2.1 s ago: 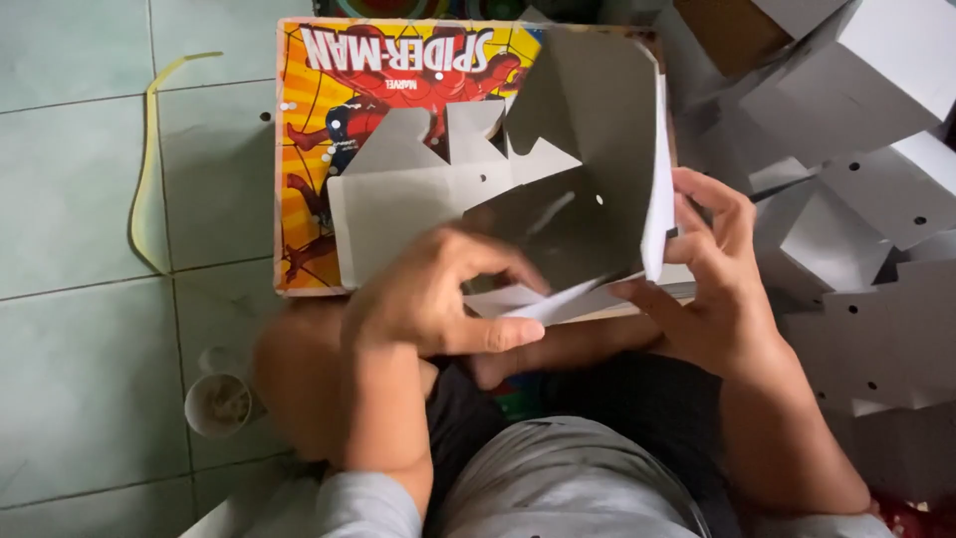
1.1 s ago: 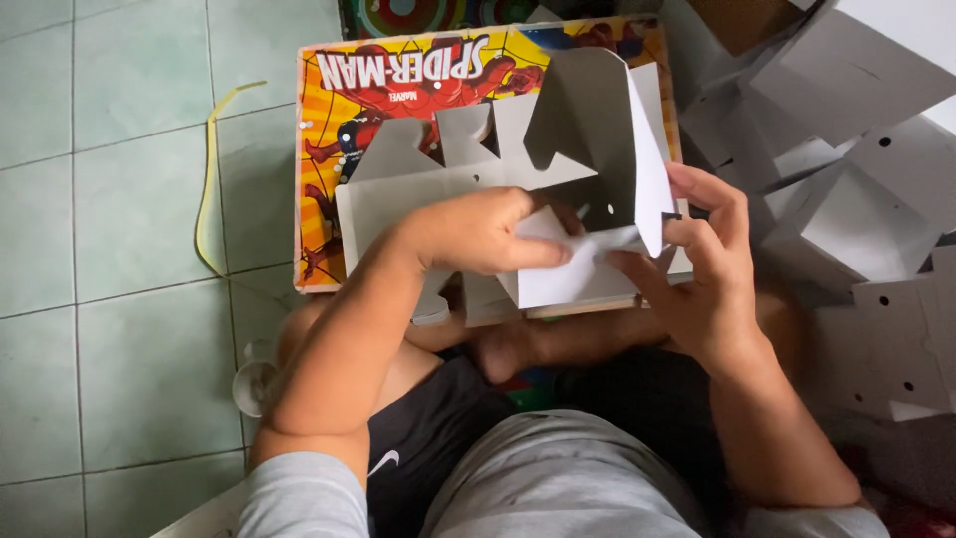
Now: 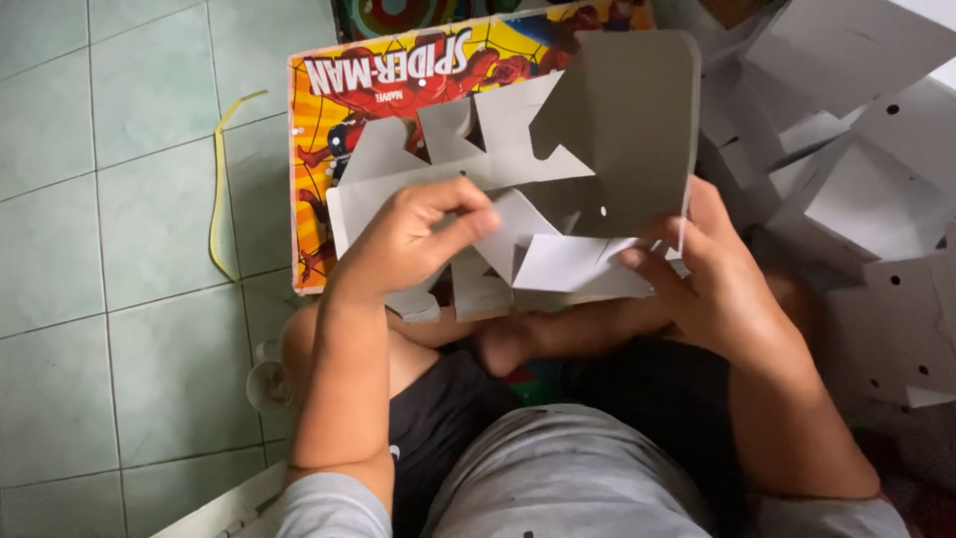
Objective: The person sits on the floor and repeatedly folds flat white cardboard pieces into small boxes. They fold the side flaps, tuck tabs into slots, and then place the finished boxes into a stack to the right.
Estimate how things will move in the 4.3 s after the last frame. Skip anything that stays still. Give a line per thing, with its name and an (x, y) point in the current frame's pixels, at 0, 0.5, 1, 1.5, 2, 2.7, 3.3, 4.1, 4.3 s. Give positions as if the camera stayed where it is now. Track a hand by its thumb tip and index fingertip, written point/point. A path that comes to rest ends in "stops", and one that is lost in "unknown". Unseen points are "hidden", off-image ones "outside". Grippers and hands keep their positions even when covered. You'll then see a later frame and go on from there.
white cardboard box: (597, 194) (591, 207) (591, 202) (599, 202) (600, 203) (591, 213) (627, 196) (586, 194) (577, 194)
left hand: (494, 217)/(488, 231) (511, 288)/(486, 257) (562, 266)/(532, 248) (572, 277)/(584, 237) (582, 270)/(575, 269) (566, 271)/(552, 274) (500, 266)/(489, 204) (461, 259)/(545, 212) (455, 253)/(532, 204)
right hand: (629, 251)/(622, 226) (600, 257)/(613, 230) (599, 263)/(601, 233) (606, 265)/(609, 250) (606, 262)/(611, 260) (615, 275)/(617, 267) (647, 270)/(652, 252) (598, 283)/(598, 252) (631, 303)/(645, 268)

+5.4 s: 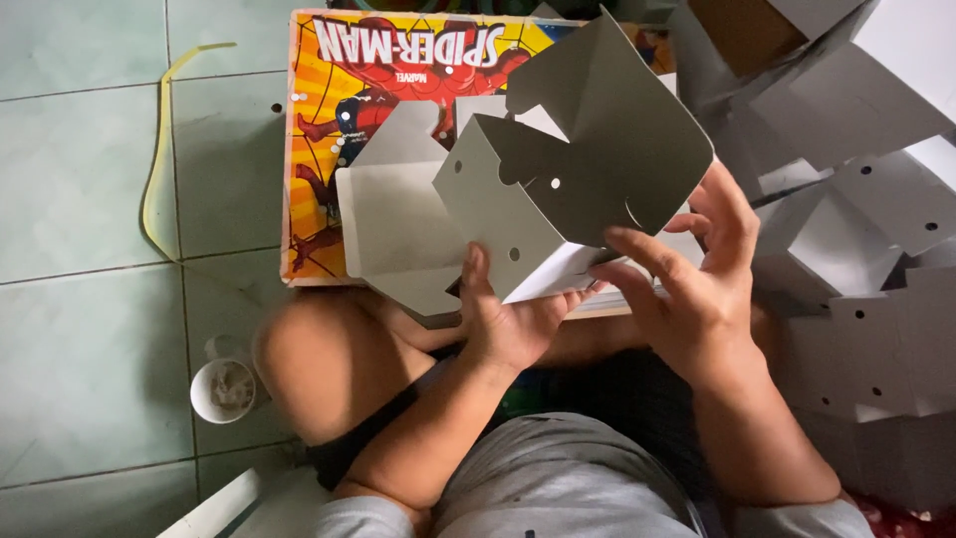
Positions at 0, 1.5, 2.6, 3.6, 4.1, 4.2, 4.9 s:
white cardboard box: (565, 187) (558, 195) (611, 251) (624, 259) (639, 275) (641, 273) (593, 267)
left hand: (476, 246)/(548, 208) (498, 250)/(562, 213) (615, 336)/(527, 227) (609, 352)/(540, 238) (610, 340)/(560, 257) (609, 334)/(564, 263) (584, 370)/(501, 214)
right hand: (604, 253)/(613, 237) (609, 262)/(618, 254) (661, 219)/(650, 188) (700, 245)/(652, 239) (696, 267)/(701, 182) (683, 271)/(710, 176) (669, 383)/(640, 196)

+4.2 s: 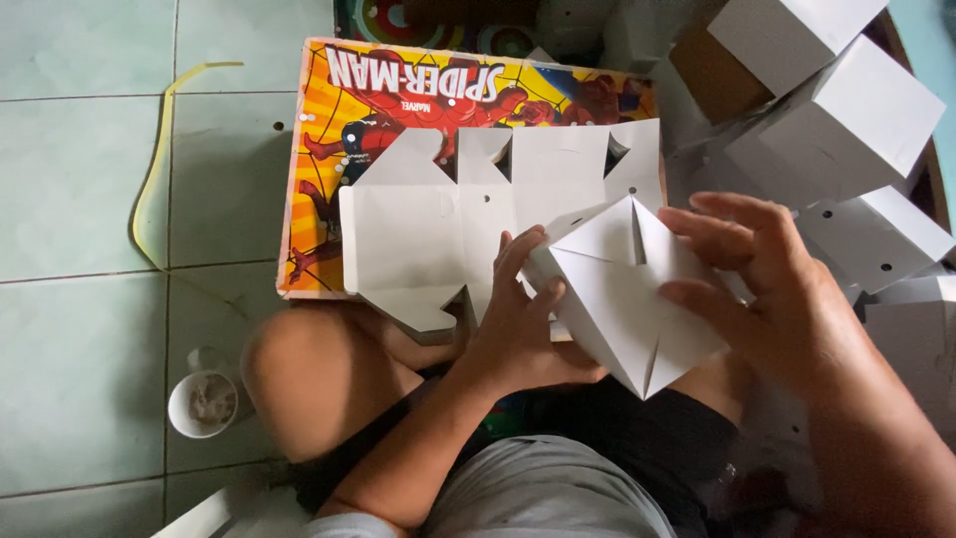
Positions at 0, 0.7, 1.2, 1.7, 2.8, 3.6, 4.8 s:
white cardboard box: (633, 294) (591, 285) (585, 261) (580, 259) (584, 252) (600, 252) (579, 214)
left hand: (600, 353)/(562, 282) (579, 383)/(505, 233) (546, 314)/(533, 234) (596, 333)/(505, 218) (589, 349)/(509, 231) (561, 318)/(496, 222) (546, 285)/(477, 200)
right hand: (672, 293)/(697, 208) (662, 394)/(637, 221) (600, 316)/(650, 196) (606, 317)/(661, 199) (586, 346)/(652, 214) (609, 328)/(614, 314) (727, 289)/(739, 276)

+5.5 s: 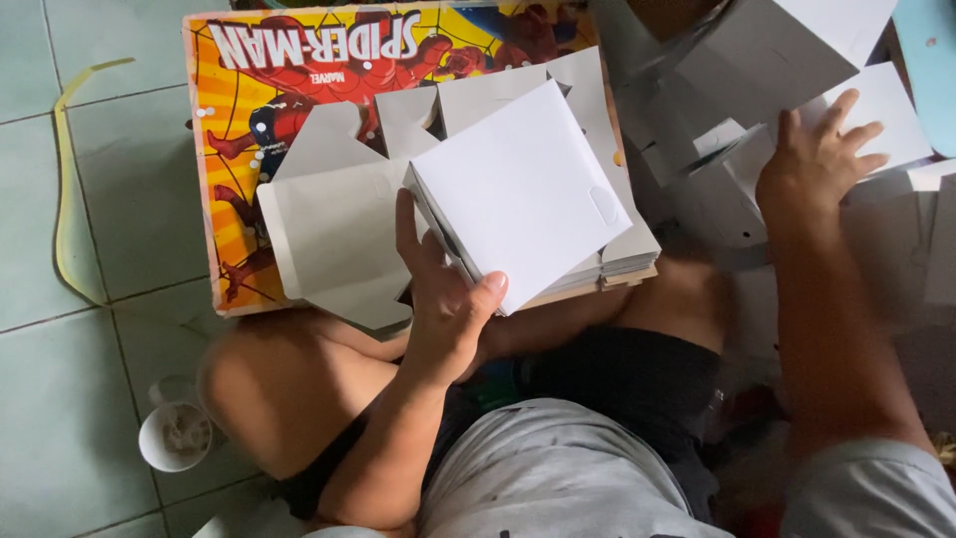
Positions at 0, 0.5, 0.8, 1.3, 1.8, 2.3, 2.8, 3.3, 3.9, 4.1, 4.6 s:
white cardboard box: (517, 197) (518, 202) (517, 202) (524, 203) (525, 202) (520, 194) (524, 197) (525, 208) (580, 182) (888, 63) (884, 81)
folded white box with holes: (866, 127) (857, 133) (843, 134) (838, 141) (812, 149) (803, 164) stops
left hand: (494, 279)/(408, 195) (495, 282)/(409, 197) (496, 281)/(409, 198) (500, 285)/(413, 199) (502, 282)/(416, 197) (500, 280)/(412, 197) (503, 280)/(417, 195) (507, 286)/(420, 202) (513, 291)/(444, 205) (516, 290)/(441, 199) (514, 281)/(449, 200)
right hand: (792, 185)/(788, 124) (771, 164)/(801, 129) (769, 181)/(799, 147) (792, 142)/(824, 123) (810, 177)/(814, 145) (738, 191)/(750, 199) (671, 214)/(670, 197) (666, 219)/(669, 199) (611, 260)/(615, 244) (832, 148)/(915, 94) (867, 156)/(930, 48)

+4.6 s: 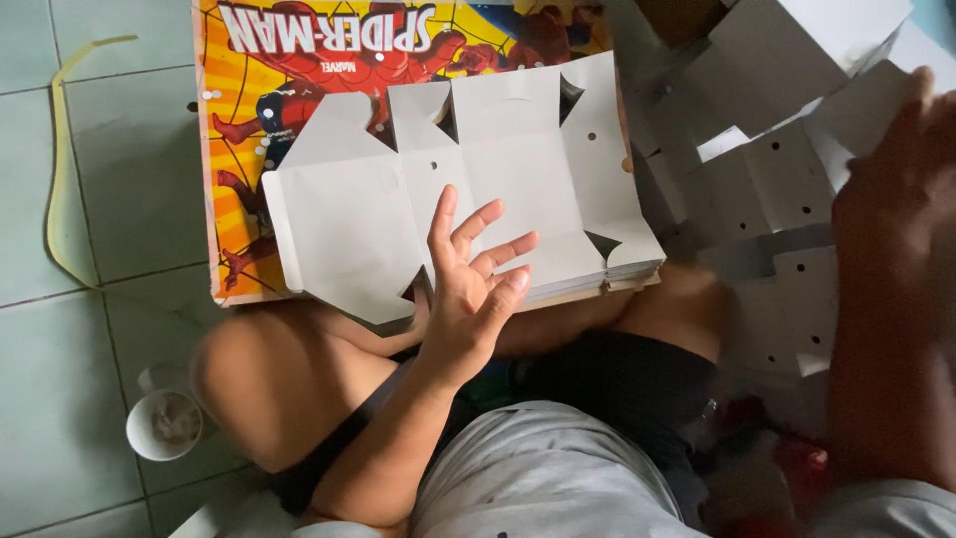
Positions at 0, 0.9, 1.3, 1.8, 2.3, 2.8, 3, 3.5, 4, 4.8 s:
white cardboard box blank: (463, 182) (452, 194) (456, 197) (469, 196) (489, 192) (501, 212) (502, 213) (497, 213) (497, 214) (498, 201)
left hand: (519, 274)/(456, 191) (530, 289)/(520, 262) (516, 263)/(514, 242) (496, 241)/(512, 216) (519, 234)/(519, 219) (526, 248)/(529, 235) (528, 250)/(533, 236) (532, 253)/(536, 253) (540, 254)/(541, 254) (457, 289)/(453, 266)
right hand: (864, 170)/(930, 67) (628, 275)/(616, 237) (637, 250)/(621, 243) (639, 261)/(624, 234) (638, 238)/(632, 225) (624, 232)/(635, 227) (617, 231)/(619, 239) (584, 231)/(589, 247) (567, 255)/(574, 238) (607, 225)/(613, 224)

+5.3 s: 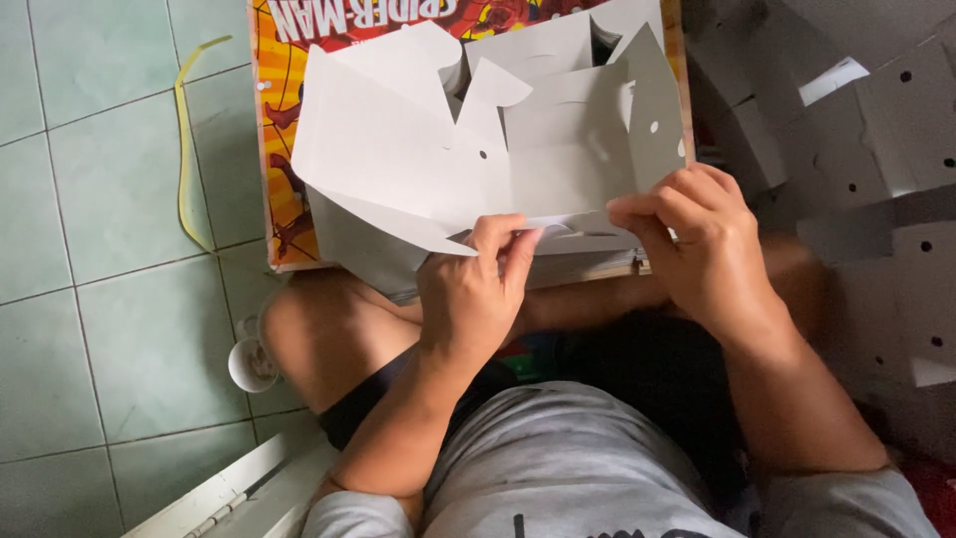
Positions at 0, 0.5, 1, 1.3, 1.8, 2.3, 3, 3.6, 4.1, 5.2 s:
white cardboard box blank: (508, 157) (525, 148) (547, 145) (535, 144) (513, 176) (556, 208) (649, 170) (587, 168) (578, 164) (553, 161)
left hand: (538, 233)/(518, 225) (558, 234)/(541, 228) (560, 241)/(570, 219) (546, 254)/(517, 237) (400, 180)/(434, 219) (441, 184)/(461, 237) (587, 257)/(590, 190) (480, 255)/(447, 298) (479, 243)/(476, 276) (530, 228)/(491, 245)
right hand: (621, 206)/(619, 213) (611, 219)/(608, 223) (599, 230)/(595, 234) (664, 250)/(695, 187) (749, 214)/(751, 167) (682, 223)/(679, 151) (714, 222)/(698, 229) (671, 201)/(672, 209) (690, 180)/(695, 178) (584, 222)/(579, 201)

